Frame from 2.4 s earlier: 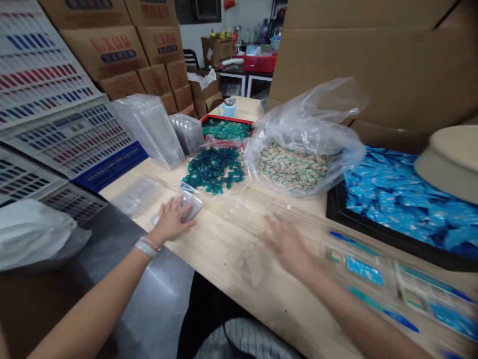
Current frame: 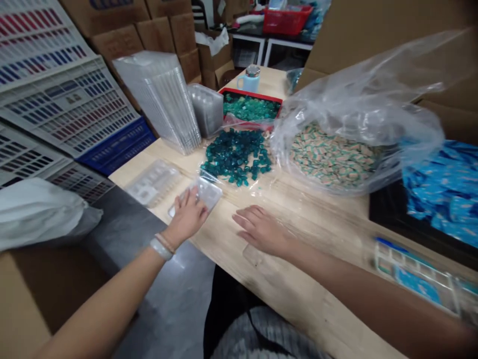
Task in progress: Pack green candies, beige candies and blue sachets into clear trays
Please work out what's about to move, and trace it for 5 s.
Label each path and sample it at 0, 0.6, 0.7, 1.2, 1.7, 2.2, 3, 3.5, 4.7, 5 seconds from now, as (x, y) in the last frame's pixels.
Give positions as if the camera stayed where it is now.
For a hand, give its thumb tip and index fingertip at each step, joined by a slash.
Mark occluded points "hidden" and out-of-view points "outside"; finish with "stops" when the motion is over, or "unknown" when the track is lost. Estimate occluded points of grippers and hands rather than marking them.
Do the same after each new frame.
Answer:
clear plastic tray: hidden hidden hidden hidden hidden hidden (191, 225) (209, 217) stops
clear plastic tray: (263, 242) (260, 244) (268, 242) (276, 233) hidden hidden hidden hidden hidden hidden
left hand: (207, 212)/(205, 211) (204, 220)/(202, 203) (205, 220)/(203, 204) (202, 217)/(202, 204) (192, 207)/(195, 209) (221, 226)/(222, 219) (179, 204)/(179, 188) (227, 181)/(226, 182) (255, 223)/(255, 212) (221, 143)/(218, 143)
right hand: (239, 235)/(232, 220) (256, 237)/(255, 240) (261, 236)/(260, 240) (273, 224)/(269, 227) (257, 259)/(248, 240) (258, 265)/(252, 248) (181, 235)/(183, 215) (246, 192)/(240, 188) (269, 225)/(266, 222) (258, 154)/(257, 153)

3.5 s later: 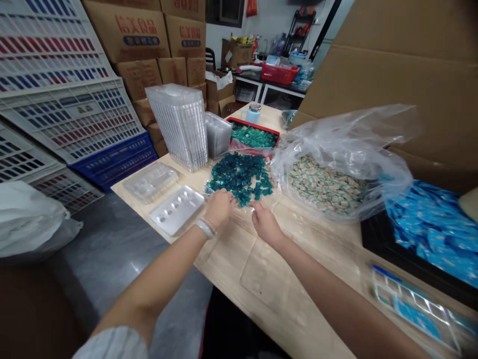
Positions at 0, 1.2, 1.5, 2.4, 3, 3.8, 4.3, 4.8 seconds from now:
left hand: (236, 201)/(234, 201) (264, 245)/(263, 233) (230, 164)/(227, 164) (257, 178)/(258, 179) (262, 193)/(262, 189) (257, 190)/(256, 192) (219, 191)/(218, 197) (260, 234)/(260, 242)
right hand: (253, 212)/(247, 208) (275, 248)/(271, 244) (264, 178)/(263, 176) (263, 175)/(260, 175) (267, 181)/(267, 191) (260, 180)/(257, 184) (253, 159)/(250, 158) (268, 241)/(262, 239)

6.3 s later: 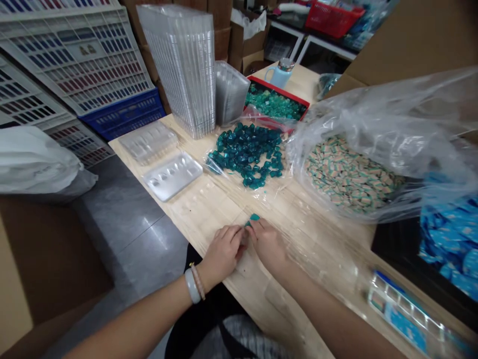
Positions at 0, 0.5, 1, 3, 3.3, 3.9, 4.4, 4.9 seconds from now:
green candy: hidden (264, 183) (250, 225) (253, 261) stops
green candy: hidden hidden hidden (244, 229) (242, 227) (242, 233) (254, 241) (233, 236)
left hand: (244, 249)/(247, 233) (257, 186)/(258, 182) (246, 189)/(250, 185) (246, 228)/(245, 232) (236, 239)/(237, 231) (230, 246)/(232, 238) (232, 236)/(238, 231) (225, 247)/(229, 241)
right hand: (250, 230)/(249, 228) (265, 184)/(260, 183) (255, 231)/(244, 226) (246, 232)/(240, 229) (244, 232)/(240, 231) (246, 232)/(243, 227) (256, 246)/(251, 242) (238, 237)/(236, 238)

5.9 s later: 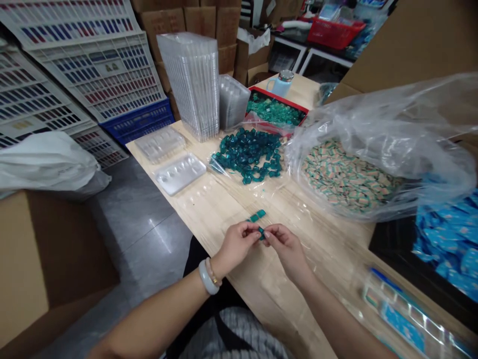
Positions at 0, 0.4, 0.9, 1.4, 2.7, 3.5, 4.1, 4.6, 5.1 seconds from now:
green candy: (261, 233) (254, 234) (242, 230) (240, 229) hidden (231, 234) stops
green candy: hidden hidden hidden hidden hidden (252, 179) (251, 176) (248, 179) (241, 185)
left hand: (261, 233)/(262, 229) (253, 237)/(256, 232) (243, 222)/(242, 222) (238, 226)/(239, 232) (226, 243)/(231, 229) (247, 180)/(249, 179) (251, 177)/(253, 174) (250, 177)/(250, 177) (244, 185)/(246, 184)
right hand: (264, 232)/(265, 233) (257, 238)/(260, 238) (240, 233)/(240, 227) (242, 234)/(237, 231) (241, 234)/(235, 223) (257, 182)/(251, 180) (251, 178)/(252, 176) (248, 181)/(250, 179) (242, 188)/(241, 183)

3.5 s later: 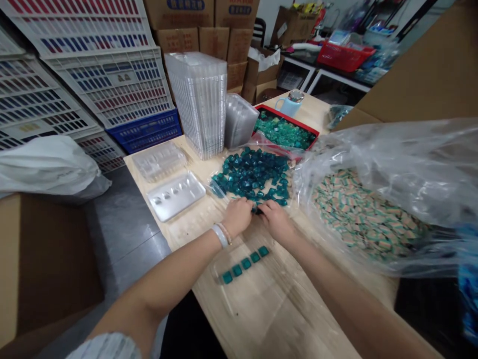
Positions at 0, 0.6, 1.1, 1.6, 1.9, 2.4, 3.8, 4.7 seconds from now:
green candy: (256, 209) (255, 210) (253, 213) (244, 221) (223, 215) (217, 215) hidden hidden
green candy: hidden hidden hidden hidden hidden hidden (244, 212) (215, 221)
left hand: (251, 211)/(253, 209) (255, 211)/(258, 208) (254, 213)/(255, 212) (247, 222)/(250, 221) (214, 221)/(221, 216) (207, 230)/(208, 218) (241, 214)/(242, 214) (191, 228)/(198, 222)
right hand: (261, 214)/(255, 210) (256, 212)/(256, 209) (252, 217)/(254, 214) (244, 227)/(243, 219) (223, 215)/(220, 213) (215, 217)/(213, 218) (239, 219)/(245, 216) (211, 226)/(210, 223)

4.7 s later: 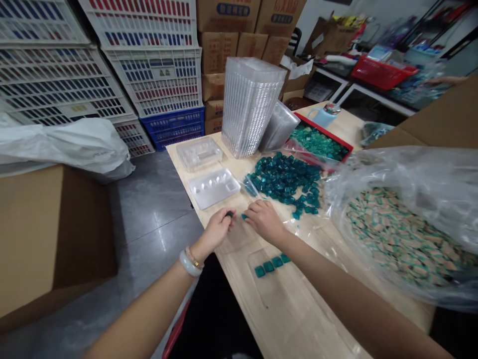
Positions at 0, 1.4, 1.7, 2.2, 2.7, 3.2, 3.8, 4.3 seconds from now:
green candy: hidden hidden hidden hidden (291, 195) (289, 205) (282, 226) (282, 228)
left hand: (231, 217)/(237, 213) (245, 229)/(247, 234) (231, 230)/(234, 224) (239, 228)/(244, 216) (267, 219)/(271, 210) (290, 212)/(288, 204) (286, 230)/(277, 232) (285, 226)/(277, 234)
right hand: (246, 219)/(245, 217) (246, 232)/(239, 225) (242, 221)/(241, 220) (247, 227)/(246, 219) (287, 193)/(286, 194) (296, 206)/(293, 205) (285, 235)/(286, 229) (278, 236)/(288, 237)

